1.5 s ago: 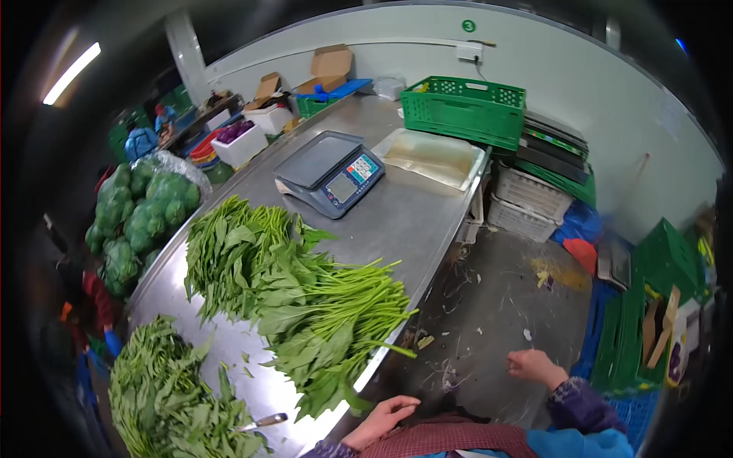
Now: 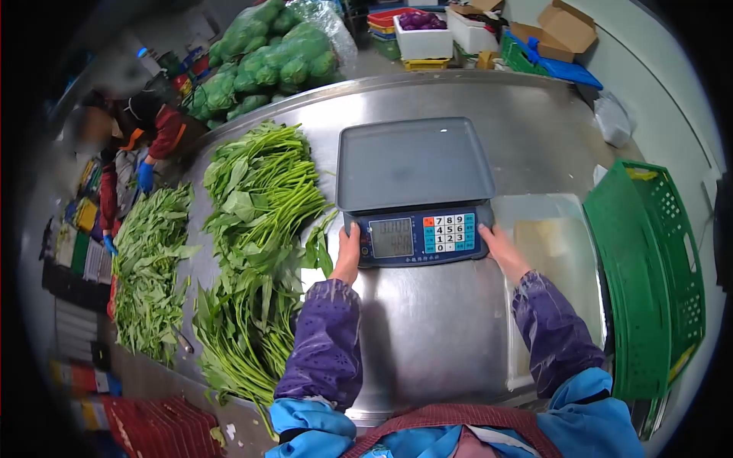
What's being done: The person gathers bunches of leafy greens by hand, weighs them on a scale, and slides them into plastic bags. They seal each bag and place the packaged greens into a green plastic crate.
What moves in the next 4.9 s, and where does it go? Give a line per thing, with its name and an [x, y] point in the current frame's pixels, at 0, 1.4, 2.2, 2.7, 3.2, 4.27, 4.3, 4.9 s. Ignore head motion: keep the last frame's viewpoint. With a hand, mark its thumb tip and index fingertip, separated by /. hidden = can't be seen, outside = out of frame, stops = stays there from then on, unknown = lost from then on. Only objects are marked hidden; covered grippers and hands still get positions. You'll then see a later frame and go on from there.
grey digital weighing scale: [415, 192] [424, 207] stops
large bunch of leafy greens: [246, 343] [246, 343] [255, 353] [230, 346] [224, 363] [371, 329] [372, 328] [382, 324]
left hand: [352, 223]/[352, 223] [272, 411]/[264, 409] [236, 387]/[249, 387] [243, 392]/[254, 381] [202, 400]/[220, 376] [372, 385]/[377, 373] [370, 385]/[374, 373] [397, 384]/[395, 371]
right hand: [479, 229]/[487, 226] [269, 402]/[268, 364] [254, 387]/[259, 352] [251, 412]/[245, 380] [270, 394]/[260, 382] [384, 380]/[379, 371] [383, 380]/[379, 369] [403, 384]/[402, 369]

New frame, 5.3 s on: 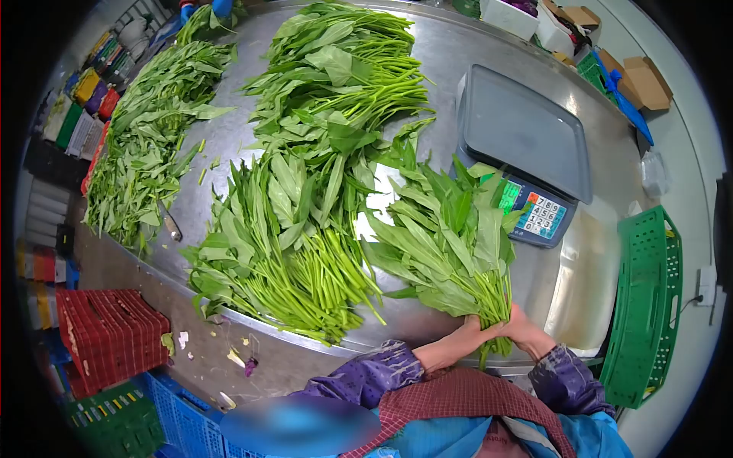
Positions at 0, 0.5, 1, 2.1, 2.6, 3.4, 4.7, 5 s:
large bunch of leafy greens: [452, 252] [471, 265] [466, 272] [491, 316] [501, 311] [511, 298] [533, 120] [533, 120]
left hand: [502, 323]/[494, 306] [470, 302]/[476, 294] [483, 311]/[488, 307] [438, 294]/[434, 275] [259, 212]/[250, 168] [432, 329]/[435, 312] [511, 127]/[489, 117] [472, 279]/[475, 261]
right hand: [482, 333]/[481, 298] [501, 353]/[492, 321] [503, 357]/[495, 326] [537, 387]/[523, 347] [549, 388]/[523, 358] [540, 367]/[514, 357] [590, 169]/[589, 164] [524, 221]/[520, 215]

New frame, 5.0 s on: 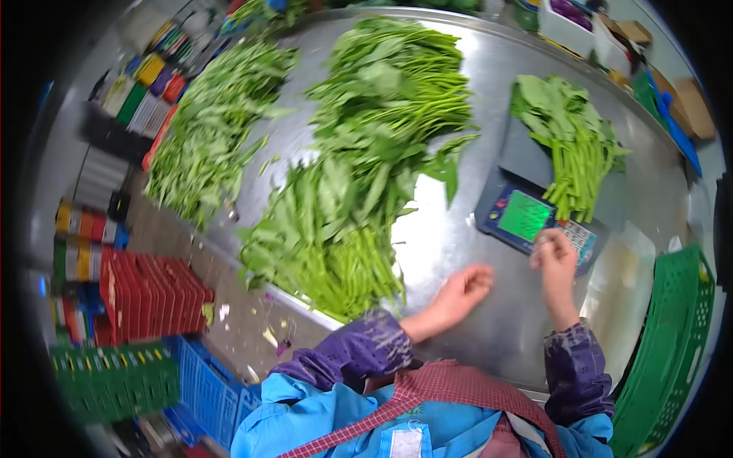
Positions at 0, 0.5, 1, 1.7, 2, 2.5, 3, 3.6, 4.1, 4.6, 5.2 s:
small bunch of leafy greens: hidden [328, 233] [319, 234] [596, 110] [589, 158] hidden hidden hidden hidden hidden hidden
few stalks of leafy greens: hidden hidden hidden hidden hidden hidden [323, 245] [309, 245] [321, 223] [577, 142] [554, 136]
left hand: [486, 290]/[492, 274] [326, 319]/[327, 311] [305, 313]/[303, 304] [349, 287]/[350, 277] [373, 283]/[375, 274] [362, 291]/[362, 281] [318, 311]/[317, 302] [298, 312]/[297, 304] [319, 294]/[316, 279] [363, 285]/[364, 274] [473, 282]/[475, 268]
right hand: [541, 241]/[538, 234] [331, 291]/[342, 274] [341, 269]/[335, 260] [580, 138]/[592, 145] [616, 194]/[622, 192] [504, 259]/[505, 257] [336, 284]/[342, 278] [314, 283]/[321, 272] [322, 253]/[320, 254] [580, 154]/[589, 151] [583, 329]/[580, 323]

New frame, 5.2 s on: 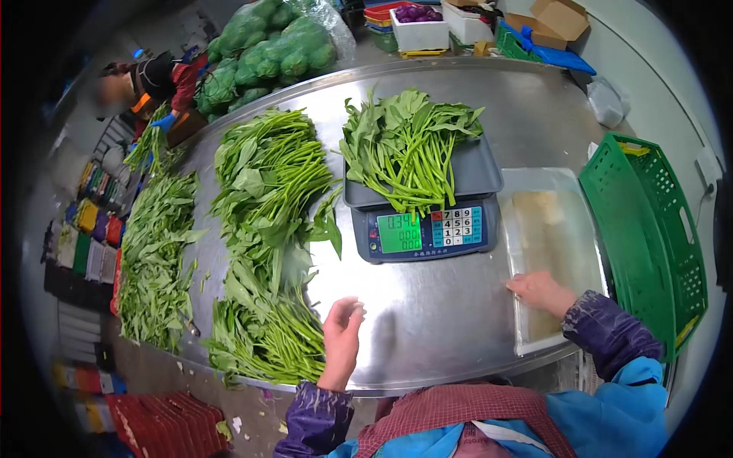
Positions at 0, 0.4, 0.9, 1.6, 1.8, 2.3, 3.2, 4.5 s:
large bunch of leafy greens: [408, 151] [408, 151] [412, 142] [584, 189] [552, 257] [559, 260] [553, 317] [549, 348]
translucent brownish wrapping sheet: [547, 258] [547, 258] [547, 258] [547, 258] [547, 258] [547, 258] [494, 371] [483, 372]
left hand: [359, 310]/[357, 299] [358, 219]/[351, 214] [401, 144]/[399, 156] [579, 239]/[577, 234] [560, 292]/[554, 289] [514, 286]/[511, 286] [503, 276]/[515, 272] [509, 318]/[521, 311]
right hand: [519, 291]/[513, 287] [506, 238]/[502, 231] [414, 136]/[424, 139] [594, 246]/[594, 223] [567, 288]/[568, 275] [597, 274]/[594, 261] [510, 378]/[516, 362] [575, 367]/[575, 366]

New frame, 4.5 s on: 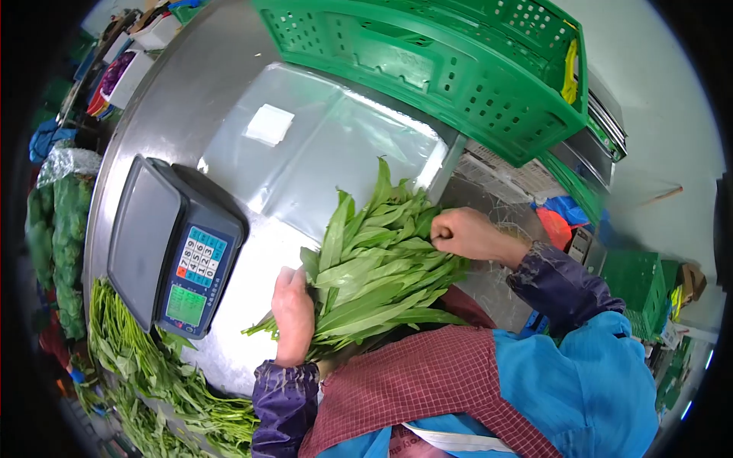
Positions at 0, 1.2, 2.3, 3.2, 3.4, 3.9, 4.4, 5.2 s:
large bunch of leafy greens: [372, 269] [352, 305] [445, 200] [427, 189] [428, 193] [422, 198] [413, 200] [372, 218]
translucent brownish wrapping sheet: [332, 349] [361, 296] [449, 209] [434, 200] [435, 202] [433, 217] [423, 210] [380, 212]
stack of clear plastic bags: [321, 149] [321, 149] [312, 158] [255, 127] stops
clear plastic bag with label: hidden hidden hidden hidden [258, 126] [258, 127] [254, 129] [289, 184]
left hand: [300, 286]/[306, 267] [326, 318]/[321, 306] [251, 174]/[255, 183] [282, 160]/[270, 141] [299, 173]/[294, 157] [304, 176]/[299, 159] [293, 185]/[292, 182] [335, 232]/[337, 213]
right hand: [438, 246]/[440, 239] [373, 330]/[336, 265] [477, 228]/[468, 173] [458, 220]/[453, 169] [460, 225]/[454, 171] [456, 237]/[449, 172] [462, 230]/[443, 167] [365, 208]/[356, 175]

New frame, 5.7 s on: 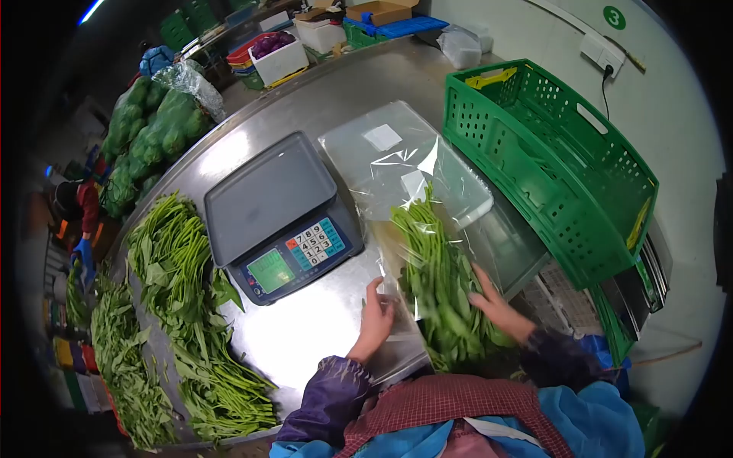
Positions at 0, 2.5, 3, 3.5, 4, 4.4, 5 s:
large bunch of leafy greens: [444, 286] [369, 262] [372, 261] [396, 235] [428, 263] [424, 264] [443, 210]
translucent brownish wrapping sheet: [429, 292] [425, 100] stops
clear plastic bag with label: [433, 258] [367, 262] [368, 257] [393, 225] [431, 264] [424, 265] [440, 208]
left hand: [391, 304]/[380, 279] [313, 275]/[340, 272] [356, 261]/[354, 253] [357, 231]/[369, 223] [392, 268]/[393, 266] [369, 241]/[374, 242] [341, 213]/[351, 213]
right hand: [470, 296]/[474, 263] [488, 316]/[487, 279] [478, 361]/[478, 342] [531, 322]/[539, 309] [471, 232]/[476, 227] [470, 199]/[468, 203] [552, 162]/[547, 164]

